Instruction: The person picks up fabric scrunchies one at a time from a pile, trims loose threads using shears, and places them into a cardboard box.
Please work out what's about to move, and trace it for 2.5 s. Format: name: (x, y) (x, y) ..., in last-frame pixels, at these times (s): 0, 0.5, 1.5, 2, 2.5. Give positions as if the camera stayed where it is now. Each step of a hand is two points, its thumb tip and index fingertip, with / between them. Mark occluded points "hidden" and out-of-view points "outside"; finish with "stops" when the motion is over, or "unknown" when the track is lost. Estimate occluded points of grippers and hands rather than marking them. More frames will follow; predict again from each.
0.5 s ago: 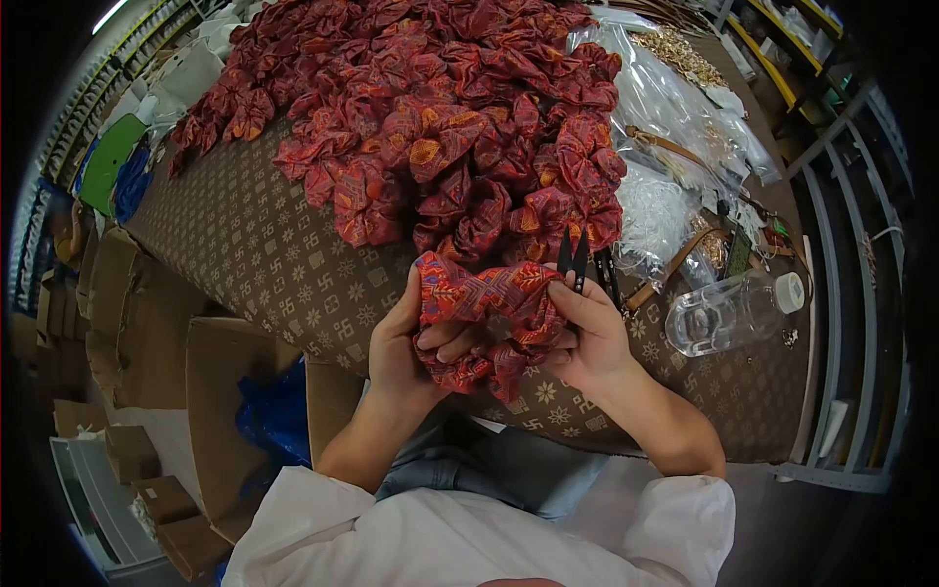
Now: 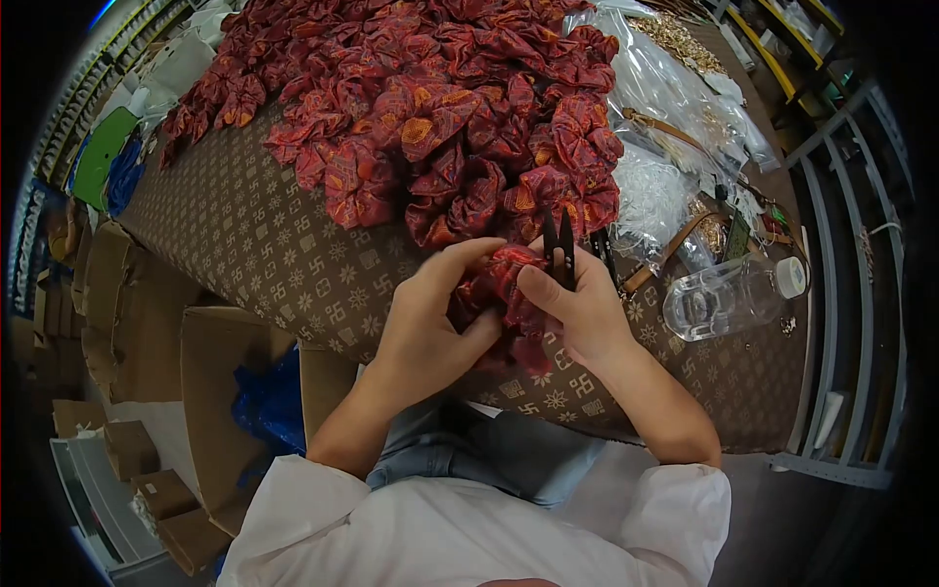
red patterned fabric scrunchie: (506, 305) (470, 290) (487, 291) (477, 324) (486, 283)
black thread shears: (559, 249) (509, 271) (553, 249) (559, 256) (561, 245)
left hand: (492, 302)/(499, 251) (447, 277)/(433, 266) (462, 281)/(452, 268) (443, 304)/(443, 242) (470, 261)/(464, 260)
right hand: (526, 267)/(515, 267) (478, 331)/(504, 246) (507, 277)/(521, 256) (518, 289)/(524, 270) (505, 277)/(539, 242)

